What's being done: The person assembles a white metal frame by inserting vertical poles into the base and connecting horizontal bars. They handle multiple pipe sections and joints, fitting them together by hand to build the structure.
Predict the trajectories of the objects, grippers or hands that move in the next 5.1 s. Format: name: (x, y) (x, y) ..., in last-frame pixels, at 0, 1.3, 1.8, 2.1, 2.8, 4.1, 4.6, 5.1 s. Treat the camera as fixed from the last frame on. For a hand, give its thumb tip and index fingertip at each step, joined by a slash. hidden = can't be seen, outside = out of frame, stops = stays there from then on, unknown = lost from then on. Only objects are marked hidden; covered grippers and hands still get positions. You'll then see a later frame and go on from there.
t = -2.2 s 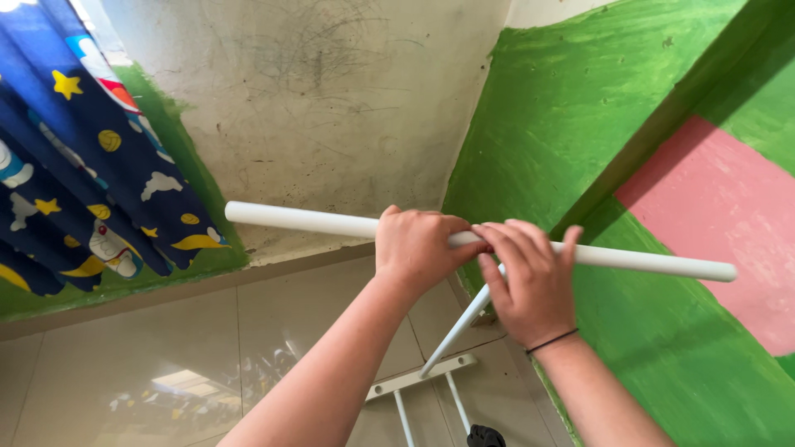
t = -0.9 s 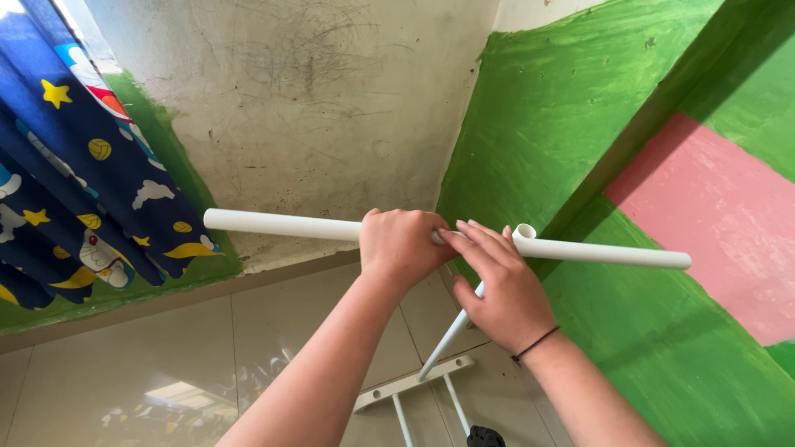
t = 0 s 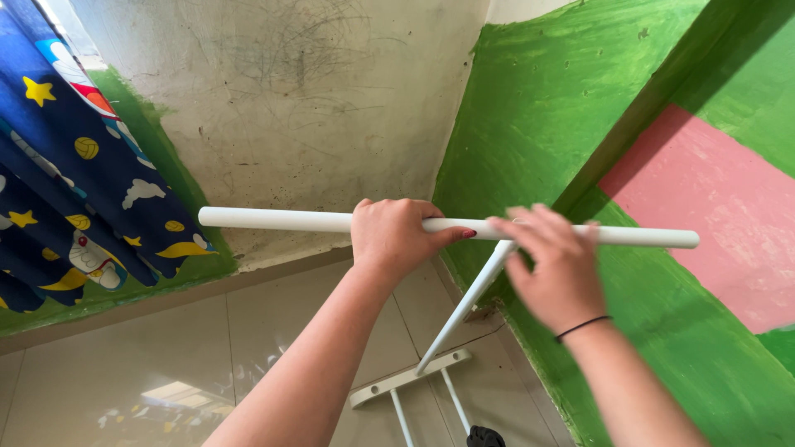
white metal pipe: (448, 227) (530, 241) (563, 258) (598, 258) (659, 261) (719, 195) (706, 143) (692, 138)
left hand: (469, 236)/(432, 226) (483, 243)/(463, 212) (508, 252)/(473, 236) (506, 237)/(457, 222) (589, 249)/(537, 241) (513, 233)/(499, 217) (549, 254)/(539, 226) (544, 255)/(533, 235)
right hand: (514, 254)/(501, 221) (539, 260)/(542, 248) (508, 257)/(507, 242) (542, 246)/(534, 235) (573, 248)/(554, 233) (613, 207)/(633, 201) (571, 209)/(584, 196) (563, 208)/(576, 196)

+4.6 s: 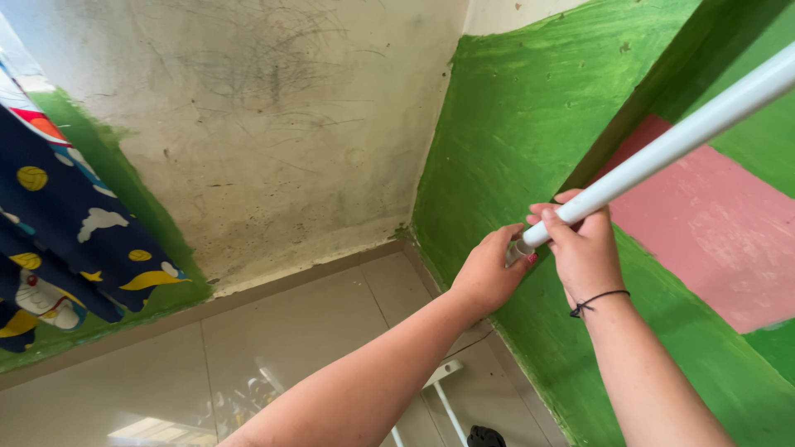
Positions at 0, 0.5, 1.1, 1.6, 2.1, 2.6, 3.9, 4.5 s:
white metal pipe: (673, 144) (661, 140) (655, 128) (598, 114) (623, 117) (632, 121) (603, 151) (578, 166)
left hand: (532, 260)/(520, 231) (527, 262)/(515, 242) (528, 267)/(514, 247) (529, 272)/(515, 251) (525, 269)/(514, 247) (526, 268)/(513, 247) (542, 232)/(538, 219) (489, 245)/(467, 212)
right hand: (550, 214)/(561, 200) (543, 214)/(554, 201) (537, 212)/(551, 200) (519, 217)/(532, 204) (527, 217)/(540, 203) (524, 217)/(538, 208) (517, 237)/(522, 228) (538, 266)/(577, 236)

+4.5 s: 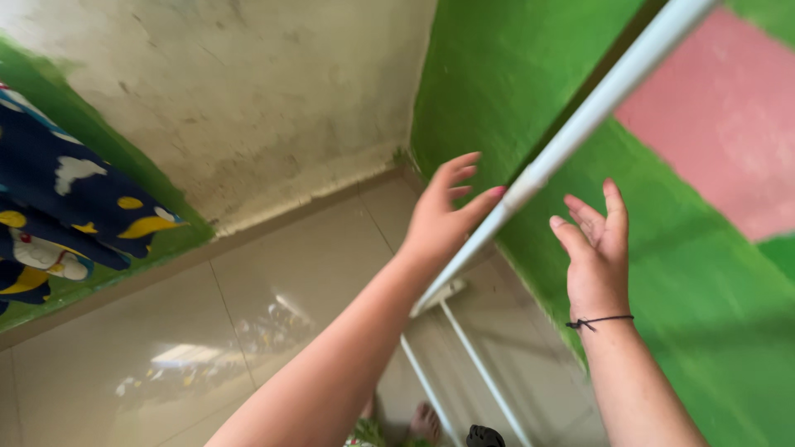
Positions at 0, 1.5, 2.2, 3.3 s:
left hand: (499, 197)/(472, 158) outside outside unknown
right hand: (558, 220)/(607, 180) outside outside unknown

